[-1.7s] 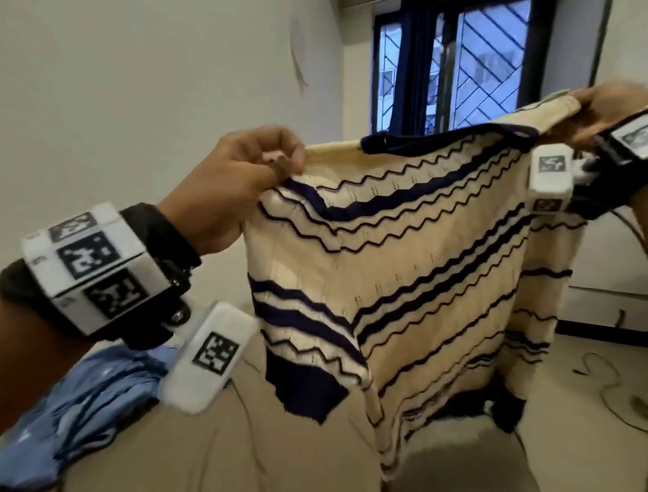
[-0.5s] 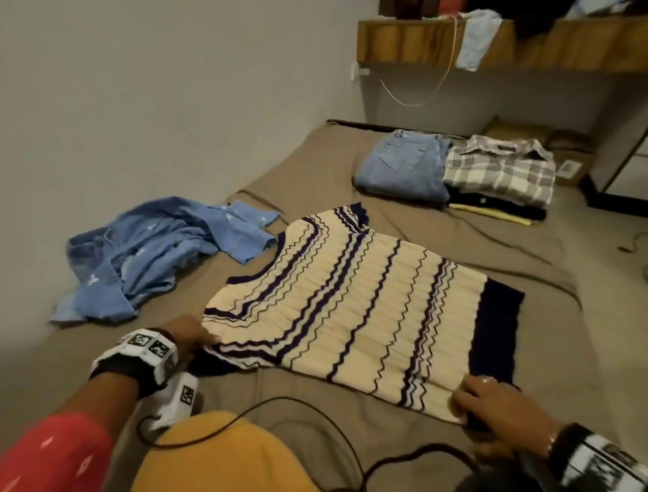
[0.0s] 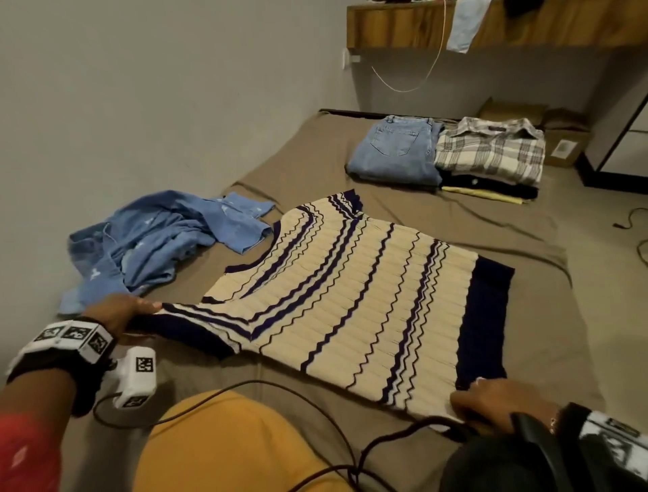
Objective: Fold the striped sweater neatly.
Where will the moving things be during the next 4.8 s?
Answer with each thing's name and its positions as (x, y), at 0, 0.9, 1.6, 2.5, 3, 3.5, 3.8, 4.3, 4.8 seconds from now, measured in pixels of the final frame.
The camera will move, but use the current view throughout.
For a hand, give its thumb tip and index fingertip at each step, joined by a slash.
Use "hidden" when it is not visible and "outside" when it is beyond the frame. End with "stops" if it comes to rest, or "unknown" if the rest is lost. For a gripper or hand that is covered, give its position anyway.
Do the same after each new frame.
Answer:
cream and navy striped sweater: (354, 304) (352, 312) (368, 290) (360, 305) (367, 307) (370, 297) stops
left hand: (154, 311)/(153, 313) (154, 338)/(155, 344) (225, 283)/(221, 287) (206, 300)/(197, 304) (267, 288)/(282, 278) (287, 268)/(287, 251) (261, 326)/(252, 301) (234, 297)/(260, 280) (222, 297)/(259, 287)
right hand: (458, 423)/(450, 415) (458, 432)/(448, 413) (478, 360)/(487, 333) (504, 396)/(491, 369) (472, 374)/(481, 365) (481, 345)/(487, 330) (448, 419)/(454, 390) (497, 431)/(462, 382) (468, 397)/(435, 371)

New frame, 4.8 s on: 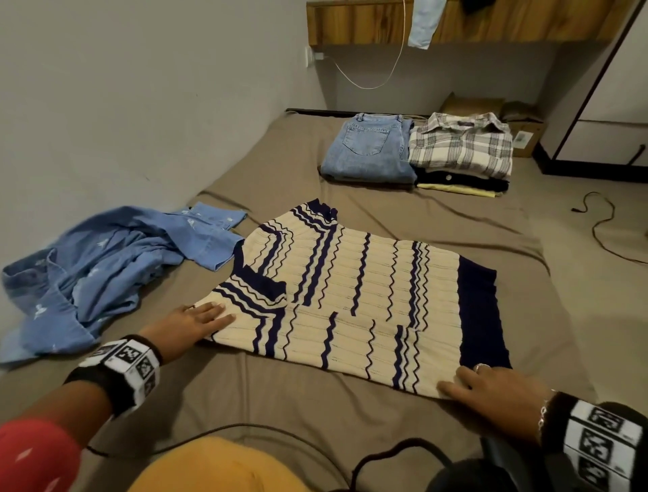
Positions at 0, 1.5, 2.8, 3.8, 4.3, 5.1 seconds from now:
cream and navy striped sweater: (354, 309) (350, 322) (341, 345) (348, 344) stops
left hand: (196, 324)/(237, 308) (244, 220)/(249, 217) (208, 283)/(205, 287) (329, 316)/(330, 304) (523, 454)/(497, 397) (505, 395)/(504, 379)
right hand: (468, 406)/(432, 381) (468, 301)/(460, 285) (474, 346)/(475, 354) (502, 337)/(525, 357) (501, 323)/(511, 329) (475, 314)/(474, 301)

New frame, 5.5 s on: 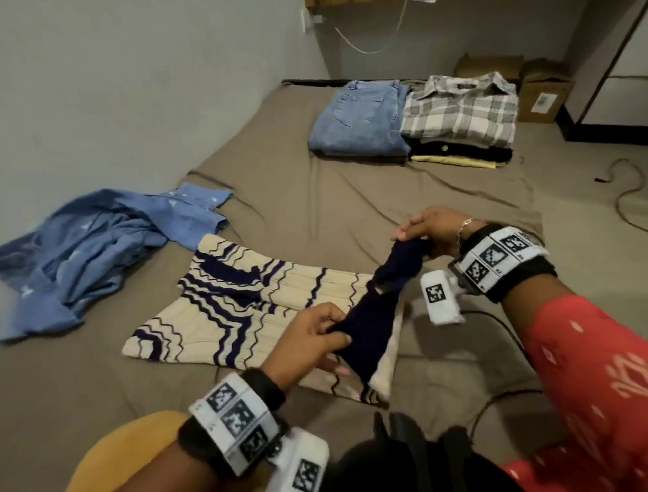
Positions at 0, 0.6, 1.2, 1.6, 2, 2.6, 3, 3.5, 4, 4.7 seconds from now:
cream and navy striped sweater: (283, 314) (283, 319) (265, 315) (252, 313) (202, 311) (222, 303) (238, 179) (326, 297) (340, 297) (337, 294)
left hand: (340, 340)/(337, 333) (296, 305)/(291, 299) (368, 357)/(371, 329) (216, 311)/(233, 304) (153, 328)/(142, 327) (195, 278)/(201, 293) (206, 192)/(267, 207) (267, 275)/(260, 292) (287, 259)/(278, 266) (296, 296)/(299, 290)
right hand: (397, 240)/(395, 239) (372, 259)/(370, 259) (373, 279)/(379, 268) (307, 226)/(305, 217) (225, 240)/(229, 243) (234, 301)/(253, 292) (258, 206)/(249, 184) (374, 307)/(365, 305) (390, 250)/(389, 249) (375, 279)/(383, 298)

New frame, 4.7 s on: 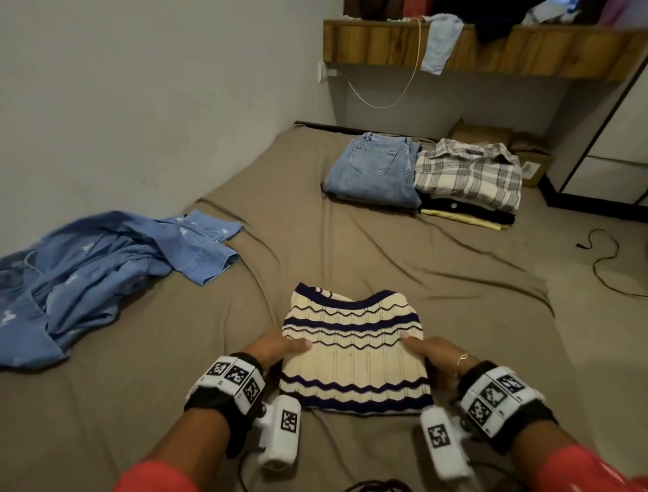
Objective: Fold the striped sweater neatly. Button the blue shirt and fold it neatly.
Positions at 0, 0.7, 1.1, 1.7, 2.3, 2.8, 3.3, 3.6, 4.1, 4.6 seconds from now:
cream and navy striped sweater: (354, 350) (436, 230) (476, 150) (465, 169) stops
blue button-up shirt: (96, 269) (96, 269) hidden hidden (111, 266) (103, 253) (232, 243) (242, 284) (246, 286) (264, 51)
left hand: (312, 349)/(313, 341) (384, 217)/(394, 193) (437, 149)/(438, 136) (419, 179)/(420, 172) (150, 290)/(147, 286) (110, 259)/(119, 257) (153, 250)/(168, 230) (202, 335)/(224, 312) (189, 329)/(169, 329) outside
right hand: (393, 336)/(399, 357) (474, 221)/(466, 213) (500, 156)/(496, 156) (507, 172)/(505, 185) (300, 264)/(306, 259) (184, 299)/(186, 286) (293, 149)/(286, 148) (327, 300)/(325, 297) (350, 260)/(344, 262) outside

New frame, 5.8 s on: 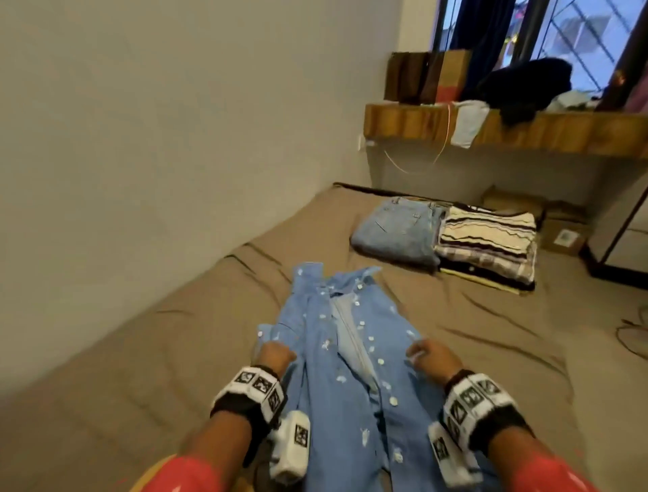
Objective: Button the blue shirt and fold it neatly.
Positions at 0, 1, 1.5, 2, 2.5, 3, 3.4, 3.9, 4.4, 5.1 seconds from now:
blue button-up shirt: (354, 370) (365, 381) (370, 383) (374, 381) (369, 376) (368, 376) (367, 377) (366, 374) (367, 379) (369, 383)
left hand: (293, 361)/(291, 356) (321, 431)/(334, 426) (352, 453)/(355, 454) (383, 431)/(401, 433) (381, 439)/(384, 437) (374, 429)/(377, 440) (375, 431)/(384, 445) (377, 428)/(384, 433) (380, 423)/(385, 431) (351, 409)/(362, 410)
right hand: (418, 371)/(413, 368) (410, 439)/(422, 441) (417, 468)/(426, 470) (413, 429)/(413, 424) (399, 440)/(392, 439) (388, 426)/(386, 426) (388, 435)/(383, 437) (381, 435)/(376, 422) (390, 423)/(384, 420) (400, 404)/(395, 405)

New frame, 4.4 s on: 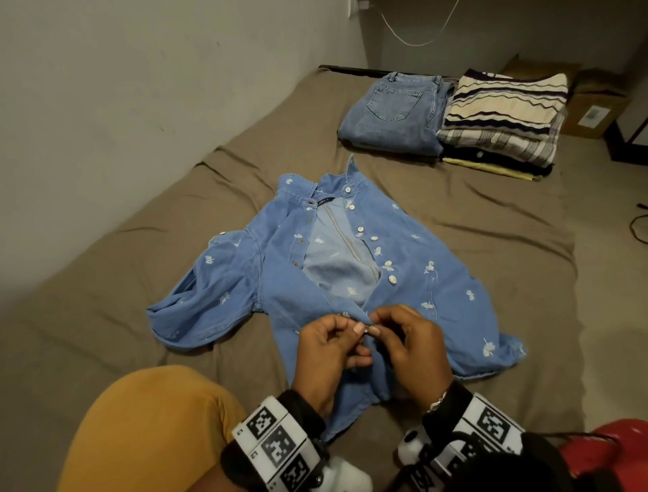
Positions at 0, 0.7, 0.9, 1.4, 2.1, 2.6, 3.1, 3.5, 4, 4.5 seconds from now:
left hand: (361, 325)/(365, 332) (333, 312)/(343, 313) (325, 336)/(326, 336) (341, 328)/(332, 334) (333, 304)/(334, 310) (338, 314)/(337, 316) (336, 316)/(348, 316) (330, 312)/(341, 310) (344, 325)/(344, 320) (328, 291)/(338, 289)
right hand: (372, 324)/(366, 321) (385, 304)/(379, 305) (375, 318)/(377, 319) (371, 325)/(367, 323) (365, 319)/(362, 319) (349, 316)/(347, 313) (347, 317)/(343, 311) (349, 319)/(349, 309) (350, 324)/(345, 327) (376, 283)/(356, 285)

